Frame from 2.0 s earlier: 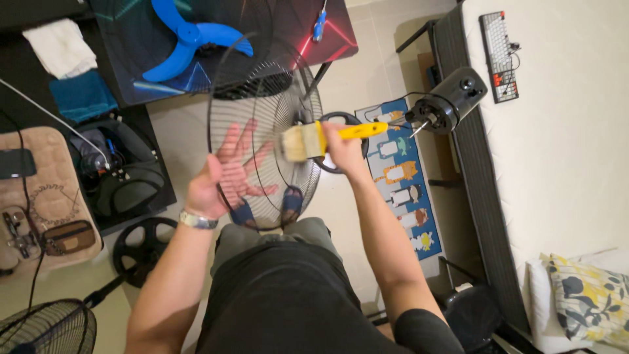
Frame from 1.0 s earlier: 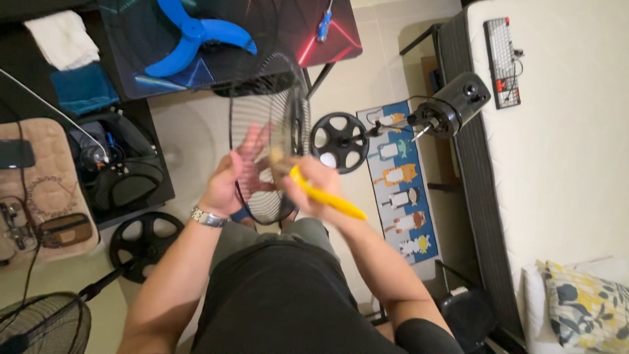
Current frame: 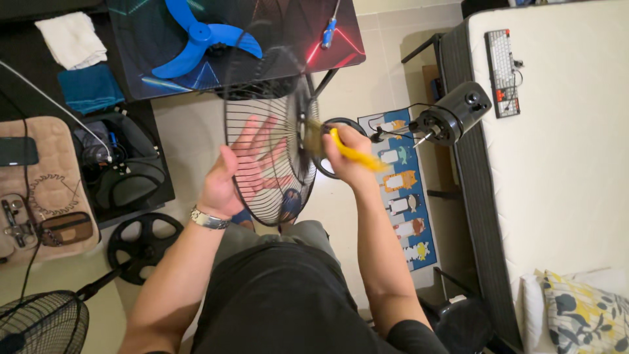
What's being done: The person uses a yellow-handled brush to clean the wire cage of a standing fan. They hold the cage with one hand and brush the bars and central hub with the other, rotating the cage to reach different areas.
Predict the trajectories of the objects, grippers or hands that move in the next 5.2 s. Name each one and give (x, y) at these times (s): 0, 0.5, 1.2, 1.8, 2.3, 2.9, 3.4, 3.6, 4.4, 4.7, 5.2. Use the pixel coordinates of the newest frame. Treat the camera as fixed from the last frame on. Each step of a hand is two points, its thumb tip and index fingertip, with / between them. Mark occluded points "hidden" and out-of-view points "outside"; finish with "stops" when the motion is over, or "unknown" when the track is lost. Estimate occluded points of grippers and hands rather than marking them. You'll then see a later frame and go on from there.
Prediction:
black wire fan cage: (270, 128) (262, 131) (271, 135) (265, 139) (270, 125) (271, 137) (273, 140) (272, 154) (336, 157) (379, 205) (378, 286)
yellow-handled paintbrush: (341, 148) (299, 203) (329, 173) (301, 181) (272, 177) (336, 167) (317, 170) (333, 168) (354, 226) (355, 282) (397, 336)
left hand: (222, 146)/(255, 116) (212, 134)/(245, 108) (207, 141)/(246, 117) (222, 132)/(254, 108) (244, 141)/(272, 121) (253, 204)/(260, 134) (261, 194)/(271, 134) (261, 201)/(268, 135) (284, 219)/(323, 163) (303, 280)/(353, 233) (365, 303)/(397, 290)
right hand: (327, 138)/(330, 134) (281, 203)/(277, 187) (309, 169)/(306, 155) (280, 169)/(283, 162) (260, 167)/(268, 163) (327, 154)/(320, 154) (307, 156)/(303, 150) (319, 152)/(316, 158) (351, 215)/(346, 217) (363, 268)/(357, 254) (410, 325)/(405, 314)

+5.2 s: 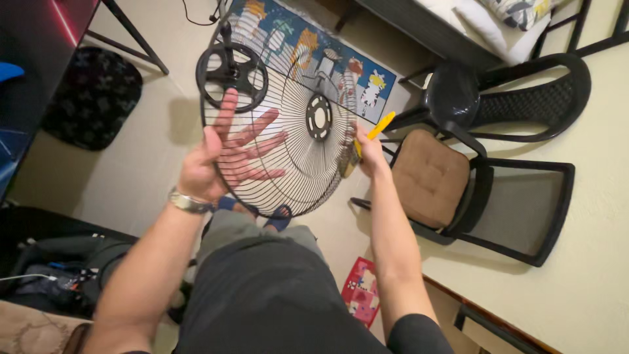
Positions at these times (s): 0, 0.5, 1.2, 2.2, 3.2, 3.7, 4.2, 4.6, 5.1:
black wire fan cage: (279, 120) (294, 138) (298, 127) (309, 146) (287, 120) (289, 112) (285, 109) (288, 109) (286, 99)
yellow-handled paintbrush: (364, 143) (302, 192) (328, 200) (318, 207) (344, 169) (346, 156) (329, 152) (337, 159) (285, 171)
left hand: (209, 129)/(237, 92) (227, 127)/(259, 109) (227, 120)/(262, 105) (257, 143)/(288, 122) (232, 125)/(264, 103) (234, 121)/(270, 101) (227, 113)/(263, 95) (225, 111)/(260, 94) (237, 100)/(271, 84)
right hand: (362, 124)/(354, 122) (291, 174)/(294, 170) (306, 185)/(313, 179) (304, 197)/(306, 193) (323, 151)/(317, 156) (332, 130)/(327, 133) (309, 136)/(307, 134) (318, 137)/(316, 131) (271, 146)/(274, 141)

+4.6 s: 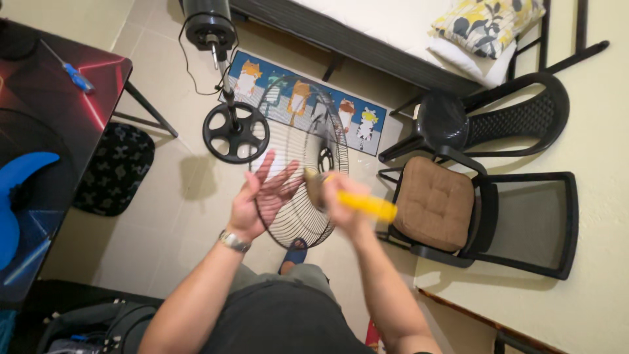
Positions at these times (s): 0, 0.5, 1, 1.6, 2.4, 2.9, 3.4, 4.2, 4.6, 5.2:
black wire fan cage: (299, 160) (296, 152) (294, 154) (299, 147) (296, 149) (288, 151) (298, 166) (292, 161) (293, 148) (294, 158)
yellow-handled paintbrush: (347, 199) (303, 215) (345, 192) (330, 207) (361, 186) (359, 186) (320, 208) (365, 185) (312, 233) (304, 218)
left hand: (245, 169)/(273, 150) (256, 158)/(282, 141) (246, 163)/(274, 143) (248, 156)/(279, 137) (242, 169)/(273, 150) (245, 177)/(276, 154) (244, 172)/(275, 153) (231, 175)/(266, 154) (246, 172)/(279, 150) (248, 169)/(280, 150)
right hand: (328, 181)/(326, 176) (289, 195)/(292, 190) (326, 179)/(322, 173) (313, 191)/(308, 182) (350, 168)/(336, 166) (347, 169)/(343, 173) (302, 199)/(297, 195) (353, 168)/(344, 168) (298, 213)/(294, 203) (284, 202)/(282, 193)

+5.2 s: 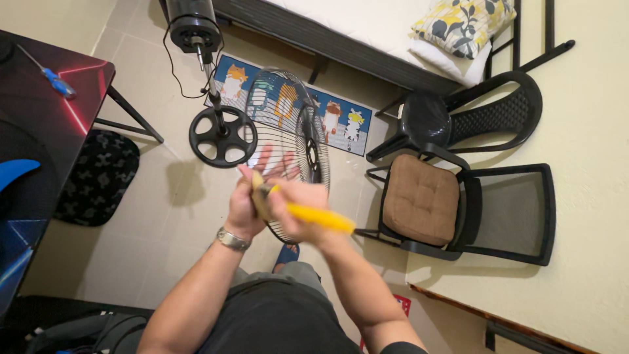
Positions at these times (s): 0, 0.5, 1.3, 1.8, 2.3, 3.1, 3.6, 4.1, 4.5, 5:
black wire fan cage: (286, 154) (277, 137) (287, 144) (279, 150) (283, 145) (295, 143) (284, 157) (281, 156) (283, 143) (274, 138)
yellow-handled paintbrush: (298, 210) (377, 177) (367, 169) (319, 205) (341, 177) (363, 167) (353, 187) (339, 190) (323, 186) (350, 183)
left hand: (241, 166)/(271, 147) (198, 175)/(231, 152) (210, 146)/(248, 122) (203, 143)/(238, 119) (211, 145)/(244, 124) (220, 153)/(255, 135) (201, 148)/(238, 130) (202, 143)/(236, 126) (212, 134)/(247, 120) (205, 130)/(240, 111)
right hand: (277, 196)/(275, 187) (361, 174)/(358, 160) (356, 158)/(350, 157) (306, 196)/(304, 189) (320, 169)/(316, 169) (355, 154)/(350, 156) (342, 169)/(337, 164) (331, 174)/(325, 177) (312, 169)/(312, 172) (339, 162)/(341, 163)

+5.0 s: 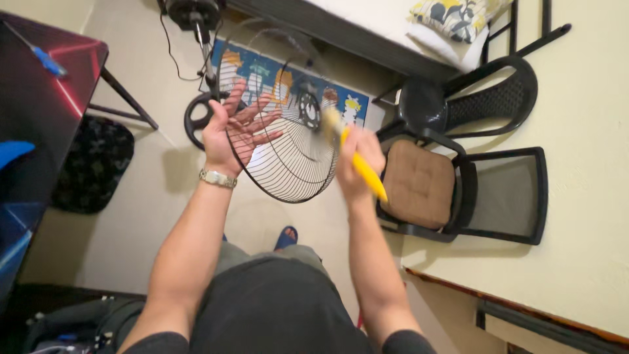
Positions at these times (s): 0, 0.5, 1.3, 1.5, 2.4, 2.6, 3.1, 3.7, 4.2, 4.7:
black wire fan cage: (279, 113) (283, 113) (288, 123) (284, 130) (296, 128) (294, 130) (291, 132) (294, 135) (285, 127) (289, 86)
yellow-handled paintbrush: (356, 157) (259, 218) (348, 141) (306, 185) (362, 148) (349, 155) (347, 161) (285, 194) (390, 156) (326, 193)
left hand: (211, 104)/(244, 86) (227, 107)/(257, 89) (217, 124)/(255, 112) (219, 125)/(257, 116) (214, 132)/(254, 118) (226, 131)/(264, 119) (217, 130)/(255, 114) (237, 128)/(269, 112) (195, 133)/(227, 112) (228, 156)/(262, 127)
right hand: (345, 136)/(347, 138) (252, 204)/(251, 195) (339, 126)/(331, 140) (304, 166)/(298, 172) (361, 130)/(348, 134) (342, 138)/(340, 143) (343, 145)/(331, 145) (266, 182)/(271, 184) (382, 145)/(384, 133) (333, 168)/(324, 157)

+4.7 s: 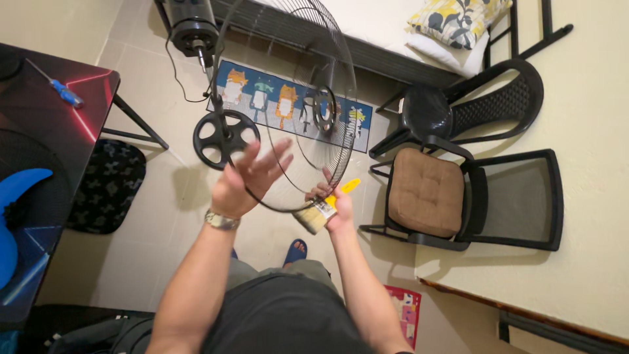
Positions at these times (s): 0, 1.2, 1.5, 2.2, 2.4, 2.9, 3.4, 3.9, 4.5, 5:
black wire fan cage: (285, 103) (251, 142) (270, 146) (280, 151) (278, 145) (276, 139) (268, 133) (276, 129) (275, 142) (279, 143)
yellow-handled paintbrush: (328, 205) (369, 162) (329, 155) (332, 175) (335, 170) (275, 222) (330, 167) (350, 162) (343, 163) (347, 159)
left hand: (224, 175)/(256, 145) (226, 205)/(225, 139) (239, 209)/(250, 144) (237, 211)/(255, 155) (239, 212)/(258, 155) (243, 162)/(265, 142) (236, 164)/(263, 141) (209, 170)/(245, 143) (219, 178)/(261, 152) (223, 185)/(266, 157)
right hand: (335, 180)/(325, 169) (372, 150)/(357, 157) (304, 152)/(304, 143) (306, 167)/(309, 165) (306, 166)/(315, 165) (268, 212)/(269, 193) (305, 163)/(313, 164) (318, 154)/(316, 149) (317, 153)/(318, 155) (320, 147)/(318, 153)

